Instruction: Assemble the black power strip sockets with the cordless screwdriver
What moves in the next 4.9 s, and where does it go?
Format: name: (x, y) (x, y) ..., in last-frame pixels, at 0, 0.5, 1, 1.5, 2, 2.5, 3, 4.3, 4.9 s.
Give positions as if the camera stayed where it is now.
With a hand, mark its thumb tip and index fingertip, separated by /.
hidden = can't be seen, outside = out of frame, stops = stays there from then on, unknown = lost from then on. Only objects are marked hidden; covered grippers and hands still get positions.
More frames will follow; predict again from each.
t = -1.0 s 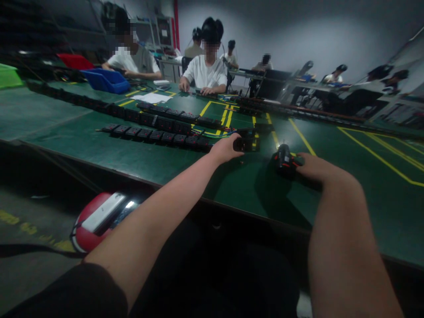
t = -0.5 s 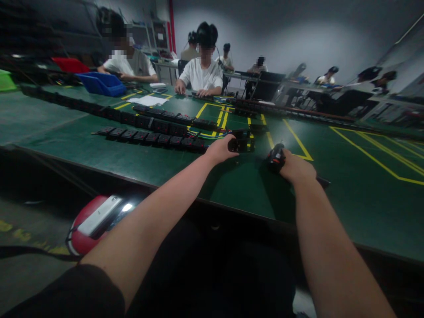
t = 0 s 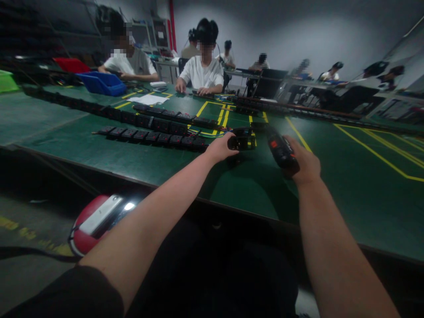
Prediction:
black and orange cordless screwdriver: (282, 151) (283, 151) (280, 153) (278, 153) (276, 152) (282, 149) (263, 155) (255, 160) (254, 160)
left hand: (237, 153)/(236, 138) (236, 153)/(235, 138) (235, 153)/(235, 139) (237, 153)/(236, 139) (236, 153)/(236, 140) (237, 157)/(238, 141) (237, 128)/(239, 131) (242, 137)/(243, 133) (242, 137)/(243, 133)
right hand: (281, 158)/(283, 137) (281, 158)/(284, 136) (279, 160)/(281, 138) (278, 161)/(278, 139) (278, 160)/(278, 138) (281, 153)/(285, 133) (271, 153)/(263, 141) (262, 156)/(249, 146) (262, 157)/(249, 147)

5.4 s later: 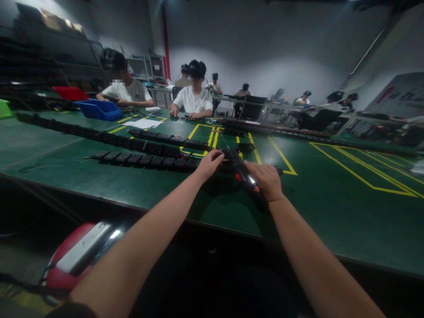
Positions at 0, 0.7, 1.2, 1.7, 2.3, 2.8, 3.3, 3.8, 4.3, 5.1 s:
black and orange cordless screwdriver: (244, 173) (287, 162) (295, 161) (284, 158) (285, 158) (284, 156) (284, 154) (280, 152) (273, 150) (267, 149)
left hand: (226, 156)/(224, 157) (225, 169)/(228, 165) (224, 168)/(224, 166) (223, 167)/(223, 166) stops
right hand: (252, 172)/(243, 161) (277, 166)/(295, 150) (281, 160)/(288, 158) (271, 161)/(271, 163) (272, 166)/(271, 170) (272, 165)/(273, 167) (272, 165)/(276, 164) (269, 165)/(272, 166) (265, 166)/(270, 164) (262, 165)/(268, 163)

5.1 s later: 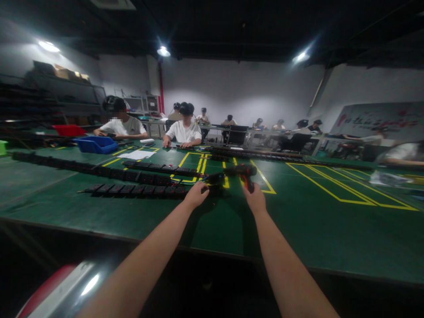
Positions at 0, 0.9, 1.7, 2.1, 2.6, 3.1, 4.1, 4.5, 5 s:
black and orange cordless screwdriver: (245, 172) (238, 173) (236, 174) (238, 173) (244, 173) (251, 176) (251, 181) (251, 183) (252, 186)

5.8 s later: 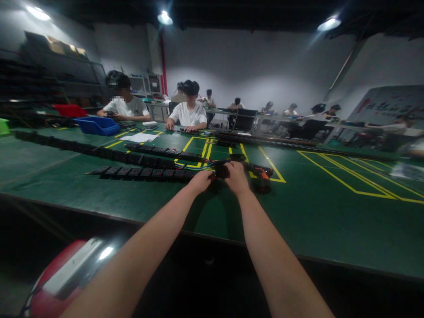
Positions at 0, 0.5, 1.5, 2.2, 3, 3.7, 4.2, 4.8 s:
right hand: (228, 176)/(224, 165) (230, 176)/(222, 165) (229, 177)/(222, 166) (228, 177)/(221, 164) (225, 177)/(221, 166) (224, 174)/(228, 162) (223, 176)/(226, 166) (227, 168)/(232, 167)

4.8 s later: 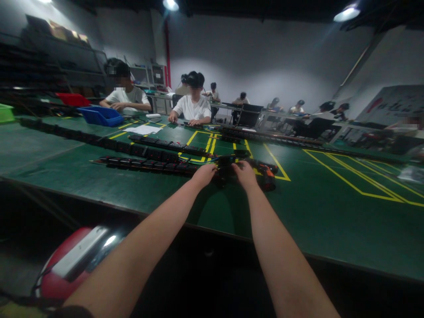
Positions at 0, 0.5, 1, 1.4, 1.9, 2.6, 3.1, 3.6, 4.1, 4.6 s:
black socket end module: (226, 166) (226, 166) (228, 166) (242, 160) (239, 163) (237, 168) (235, 167) (224, 164) (224, 163) (219, 161)
left hand: (215, 170)/(218, 171) (216, 169)/(217, 171) (216, 168)/(216, 171) (217, 169)/(216, 172) (217, 171)/(218, 173) (216, 169)/(219, 169) (212, 165)/(215, 164) (219, 171)/(218, 153) (221, 171)/(218, 158) (218, 167)/(211, 156)
right hand: (232, 163)/(236, 163) (233, 162)/(234, 162) (235, 161)/(236, 159) (249, 156)/(251, 158) (234, 164)/(239, 167) (236, 173)/(238, 167) (241, 174)/(237, 160) (232, 173)/(225, 158) (233, 171)/(232, 153) (231, 181)/(227, 178)

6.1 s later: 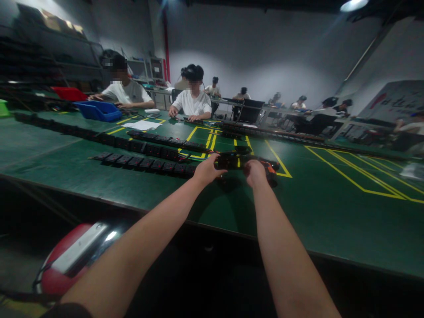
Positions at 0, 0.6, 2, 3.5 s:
left hand: (225, 171)/(220, 157) (225, 173)/(223, 158) (220, 166)/(222, 166) (222, 158)/(226, 165)
right hand: (245, 162)/(248, 161) (236, 154)/(234, 158) (243, 153)/(239, 156) (248, 151)/(243, 154)

